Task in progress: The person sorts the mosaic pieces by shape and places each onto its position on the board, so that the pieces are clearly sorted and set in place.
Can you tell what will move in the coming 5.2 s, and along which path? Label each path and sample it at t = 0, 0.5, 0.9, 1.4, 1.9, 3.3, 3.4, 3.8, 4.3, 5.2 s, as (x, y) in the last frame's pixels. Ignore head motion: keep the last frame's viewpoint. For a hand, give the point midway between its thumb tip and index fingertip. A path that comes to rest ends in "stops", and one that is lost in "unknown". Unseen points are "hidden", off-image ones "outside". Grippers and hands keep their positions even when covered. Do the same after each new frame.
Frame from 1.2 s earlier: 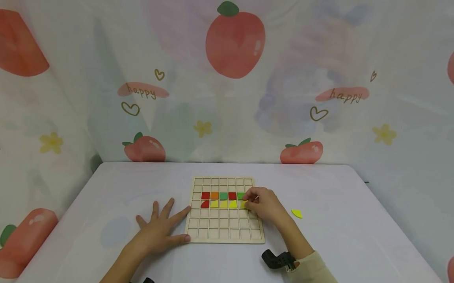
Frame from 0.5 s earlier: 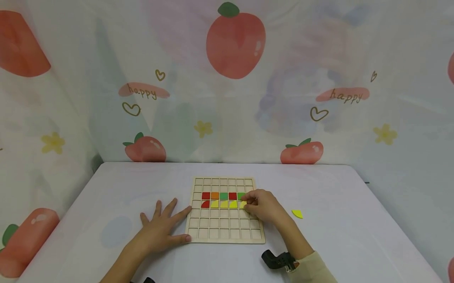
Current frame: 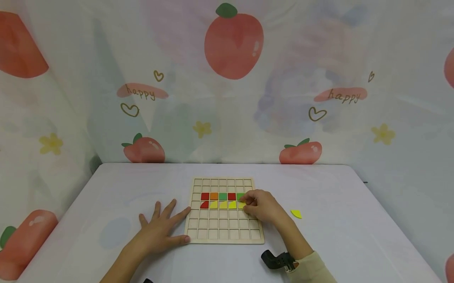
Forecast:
yellow quarter-circle mosaic piece: (297, 214) (297, 214) (297, 214) (297, 214) (297, 214) (297, 214) (297, 214) (297, 214) (296, 213) (275, 209)
right hand: (250, 205) (256, 200) (265, 195) (272, 191) (278, 190) (299, 203) (300, 204) (303, 207) (300, 207) (280, 208)

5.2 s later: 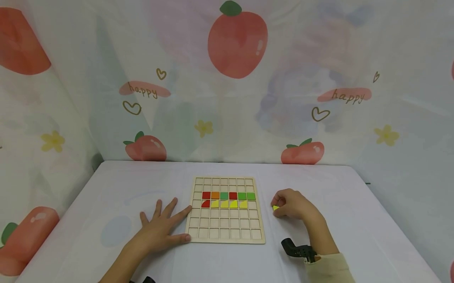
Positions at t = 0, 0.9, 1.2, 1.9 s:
yellow quarter-circle mosaic piece: (276, 209) (263, 200) (258, 199) (253, 203)
right hand: (282, 209) (271, 195) (267, 195) (262, 200)

